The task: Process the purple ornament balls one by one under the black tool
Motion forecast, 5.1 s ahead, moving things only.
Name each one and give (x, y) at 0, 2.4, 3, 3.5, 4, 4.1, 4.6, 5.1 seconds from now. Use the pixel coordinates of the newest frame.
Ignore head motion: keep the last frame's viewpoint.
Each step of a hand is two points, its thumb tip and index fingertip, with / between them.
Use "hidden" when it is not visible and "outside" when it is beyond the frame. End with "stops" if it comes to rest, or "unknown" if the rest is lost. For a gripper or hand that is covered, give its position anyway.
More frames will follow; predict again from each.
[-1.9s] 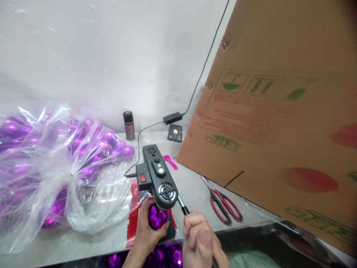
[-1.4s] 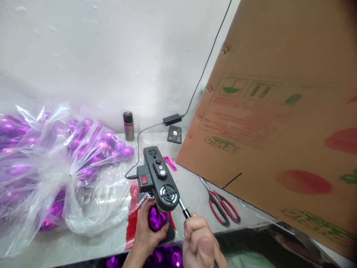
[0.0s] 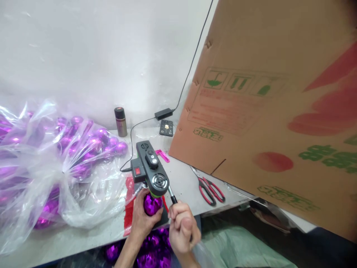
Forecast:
black-handled drill press lever: (180, 212) (189, 206) (191, 205) (190, 207) (189, 207) (190, 208) (187, 211) (188, 212)
right hand: (188, 215)/(175, 229) (187, 191)/(183, 218) (186, 190)/(182, 217) (186, 195)/(181, 220) (187, 196)/(179, 219) (187, 196)/(179, 218) (187, 205)/(180, 226) (190, 206)/(181, 227)

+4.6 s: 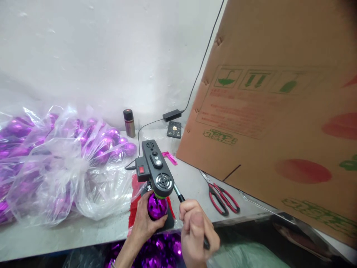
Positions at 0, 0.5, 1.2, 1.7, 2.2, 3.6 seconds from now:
left hand: (163, 214)/(152, 192) (163, 214)/(153, 193) (162, 213)/(153, 193) (162, 213)/(154, 192) (162, 211)/(154, 192) (156, 217)/(142, 196)
right hand: (192, 212)/(184, 234) (195, 213)/(185, 235) (197, 216)/(185, 236) (196, 216)/(184, 234) (196, 215)/(183, 231) (187, 201)/(179, 216)

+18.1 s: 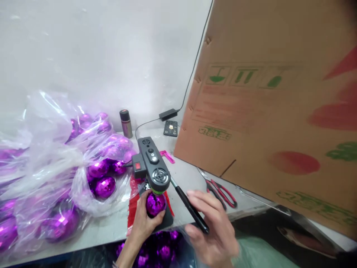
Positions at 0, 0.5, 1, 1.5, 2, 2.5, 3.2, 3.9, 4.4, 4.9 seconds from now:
purple faceted ornament ball: (155, 204) (158, 208) (158, 208) (158, 205) (154, 224) hidden hidden hidden hidden hidden
purple faceted ornament ball: (104, 187) (104, 187) (104, 187) (104, 187) (104, 187) (104, 187) (117, 183) (146, 201) (157, 207) (157, 207)
left hand: (160, 210)/(152, 191) (162, 215)/(154, 195) (163, 216)/(155, 194) (162, 213)/(155, 193) (161, 239)/(148, 215) (125, 230)/(132, 219) (121, 182)/(114, 174) (149, 204)/(138, 192) (162, 212)/(150, 194) (163, 211)/(151, 194)
right hand: (186, 224)/(185, 198) (187, 204)/(180, 223) (185, 209)/(178, 229) (187, 186)/(185, 217) (187, 188)/(184, 217) (185, 192)/(184, 220) (185, 191)/(181, 218) (185, 189)/(181, 217) (186, 188)/(180, 214) (186, 204)/(181, 225)

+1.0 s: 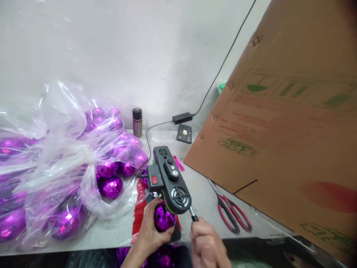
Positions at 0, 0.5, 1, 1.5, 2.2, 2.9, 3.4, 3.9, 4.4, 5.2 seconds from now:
purple faceted ornament ball: (165, 217) (165, 214) (159, 234) hidden hidden hidden hidden hidden hidden hidden
purple faceted ornament ball: (112, 188) (112, 188) (112, 188) (112, 188) (124, 185) (153, 208) (164, 217) stops
black-handled drill press lever: (205, 240) (222, 240) (221, 242) (218, 243) (218, 243) (223, 244) (224, 243) (214, 246) (214, 247) (211, 244)
left hand: (169, 227)/(161, 201) (169, 224)/(162, 200) (166, 251)/(153, 222) (130, 237)/(138, 226) (130, 185)/(122, 174) (156, 213)/(144, 196) (169, 223)/(157, 200) (170, 222)/(158, 201) stops
right hand: (206, 237)/(194, 256) (218, 217)/(211, 254) (217, 220)/(210, 253) (214, 224)/(208, 255) (213, 221)/(204, 252) (215, 222)/(208, 255) (216, 220)/(207, 251) (209, 232)/(201, 257) (216, 236)/(201, 259) (215, 233)/(196, 252)

